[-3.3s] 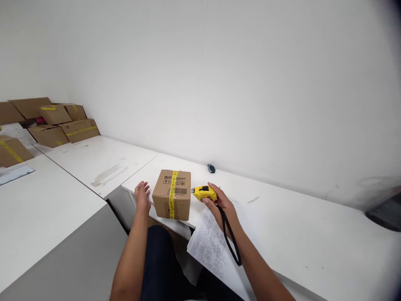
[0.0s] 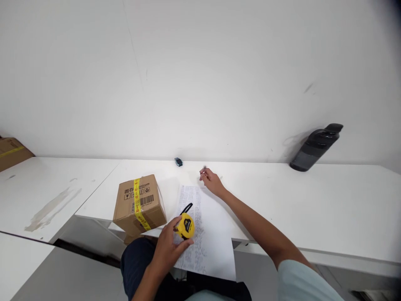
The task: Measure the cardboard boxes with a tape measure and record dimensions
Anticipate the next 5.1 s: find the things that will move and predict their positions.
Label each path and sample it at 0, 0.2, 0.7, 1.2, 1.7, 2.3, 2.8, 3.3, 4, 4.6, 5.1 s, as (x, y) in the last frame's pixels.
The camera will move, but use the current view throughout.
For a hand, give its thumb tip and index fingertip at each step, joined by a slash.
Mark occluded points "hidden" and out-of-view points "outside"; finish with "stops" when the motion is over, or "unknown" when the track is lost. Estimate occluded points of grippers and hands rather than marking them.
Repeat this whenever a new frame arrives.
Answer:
yellow tape measure: (185, 226) (189, 209) (191, 207) (190, 206) (190, 204) (190, 205) (192, 205) (189, 209) (179, 182) (165, 188) (152, 239)
red and black pen: (203, 172) (215, 185) (213, 181) (214, 181) (214, 180) (215, 178) (216, 179) (192, 198) stops
left hand: (188, 238)/(180, 217) (193, 220)/(188, 203) (195, 216)/(188, 201) (192, 215)/(186, 202) (191, 213)/(187, 199) (188, 210)/(185, 198) (188, 210)/(185, 200) (190, 215)/(187, 205) (73, 234)/(68, 248) (125, 208)/(115, 218) (133, 182)/(127, 185)
right hand: (200, 175)/(198, 174) (203, 180)/(203, 182) (203, 182)/(207, 189) (204, 181)/(209, 189) (205, 181)/(209, 189) (206, 181)/(210, 188) (209, 182)/(213, 189) (208, 187)/(208, 176) (178, 181)/(184, 173) (158, 189)/(165, 187) (149, 252)/(150, 226)

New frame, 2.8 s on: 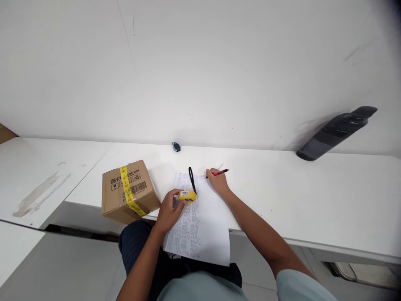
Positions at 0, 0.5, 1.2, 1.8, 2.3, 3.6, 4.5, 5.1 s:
small cardboard box with yellow tape: (130, 191) (130, 191) (130, 191) (130, 191) (130, 191) (133, 193) (148, 180) (148, 180)
yellow tape measure: (187, 196) (184, 201) (173, 176) (157, 180) (142, 237) (196, 194) (207, 162) (187, 196)
red and black pen: (218, 173) (188, 196) stops
left hand: (183, 201)/(180, 190) (185, 207)/(182, 196) (44, 237)/(44, 250) (112, 202)/(102, 212) (119, 174)/(113, 176) (94, 206)/(106, 193) (105, 181)/(99, 191) (116, 199)/(112, 213)
right hand: (207, 170)/(211, 178) (206, 176)/(207, 163) (173, 174)/(179, 163) (149, 181)/(158, 179) (137, 255)/(139, 225) (193, 202)/(196, 199) (210, 163)/(204, 158) (191, 203)/(188, 187)

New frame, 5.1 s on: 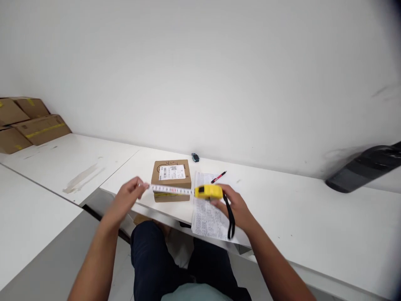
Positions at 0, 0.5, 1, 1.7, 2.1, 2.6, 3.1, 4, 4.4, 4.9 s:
yellow tape measure: (209, 192) (198, 205) (202, 194) (203, 195) (203, 195) (203, 195) (203, 195) (203, 196) (195, 201) (185, 213)
red and black pen: (219, 177) (219, 177) (229, 154) (229, 168) (229, 168) (229, 168) (229, 168) (228, 168) (214, 188) (214, 186)
left hand: (153, 183)/(147, 193) (203, 200)/(202, 198) (208, 195)/(205, 191) (209, 194)/(206, 191) (210, 195)/(207, 191) (209, 195)/(207, 191) (209, 195)/(206, 191) (209, 197)/(206, 192) (203, 203)/(198, 191) (171, 199)/(187, 194)
right hand: (211, 199)/(209, 186) (216, 195)/(208, 188) (227, 164)/(224, 164) (221, 172)/(219, 175) (220, 173)/(220, 177) (220, 172)/(220, 176) (221, 172)/(221, 176) (221, 173)/(221, 177) (217, 181)/(210, 174) (187, 210)/(176, 202)

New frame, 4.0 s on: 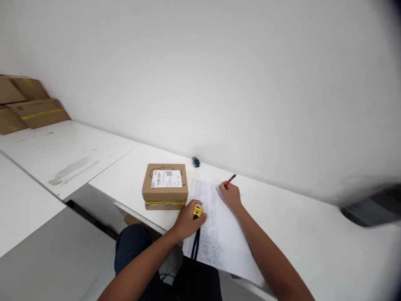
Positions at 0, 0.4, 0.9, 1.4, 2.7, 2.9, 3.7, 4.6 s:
small cardboard box with yellow tape: (165, 186) (165, 186) (165, 186) (165, 186) (165, 186) (165, 186) (156, 184) (159, 189)
yellow tape measure: (197, 211) (188, 220) (171, 244) (200, 191) (155, 220) (163, 201) (203, 219) (186, 227)
red and black pen: (229, 181) (211, 200) stops
left hand: (205, 213)/(202, 206) (197, 224)/(193, 207) (156, 226)/(178, 217) (117, 180)/(119, 194) (169, 158)/(163, 165) (169, 162)/(166, 165) (190, 204)/(186, 199) (141, 206)/(146, 215)
right hand: (221, 185)/(220, 189) (216, 193)/(209, 184) (176, 237)/(161, 230) (200, 196)/(199, 186) (146, 230)/(148, 216) (154, 206)/(157, 189) (198, 228)/(211, 215) (188, 238)/(189, 209)

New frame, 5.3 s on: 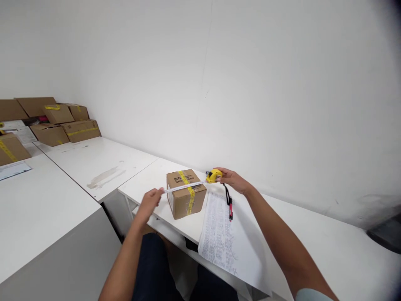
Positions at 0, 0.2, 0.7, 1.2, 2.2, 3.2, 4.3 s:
yellow tape measure: (214, 176) (206, 176) (209, 178) (212, 233) (218, 213) stops
red and black pen: (231, 209) (231, 209) (231, 209) (231, 209) hidden (249, 196) (249, 195)
left hand: (162, 188)/(158, 197) (175, 188)/(169, 197) (172, 186)/(168, 198) (204, 226)/(209, 227) (221, 219)/(218, 204) (221, 222)/(220, 210) (221, 222)/(220, 211)
right hand: (218, 179)/(213, 169) (207, 180)/(202, 168) (212, 183)/(209, 172) (213, 248)/(210, 230) unknown

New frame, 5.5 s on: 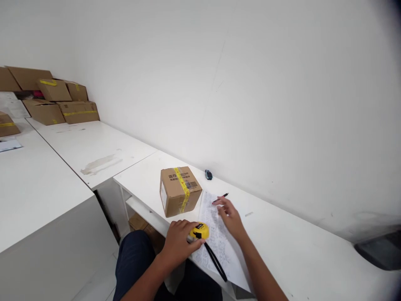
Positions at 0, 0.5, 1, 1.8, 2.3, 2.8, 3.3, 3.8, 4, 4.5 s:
small cardboard box with yellow tape: (180, 191) (180, 191) (180, 191) (180, 191) (180, 191) (180, 191) (169, 190) (191, 192) stops
yellow tape measure: (199, 232) (190, 228) (217, 174) (209, 224) (187, 200) (209, 211) (215, 216) (193, 210) (202, 208) (226, 195)
left hand: (202, 242)/(200, 226) (182, 223)/(186, 229) (151, 187)/(147, 187) (172, 161)/(170, 166) (182, 170)/(174, 173) (198, 188)/(193, 194) (161, 178)/(163, 171) (175, 201)/(175, 214) (181, 203)/(177, 216) (168, 182)/(163, 189)
right hand: (219, 207)/(217, 197) (190, 240)/(192, 213) (219, 174)/(217, 169) (201, 221)/(216, 209) (183, 201)/(189, 185) (201, 215)/(210, 204) (210, 219)/(220, 212) (195, 216)/(201, 197) (202, 214)/(206, 199) (229, 199)/(229, 190)

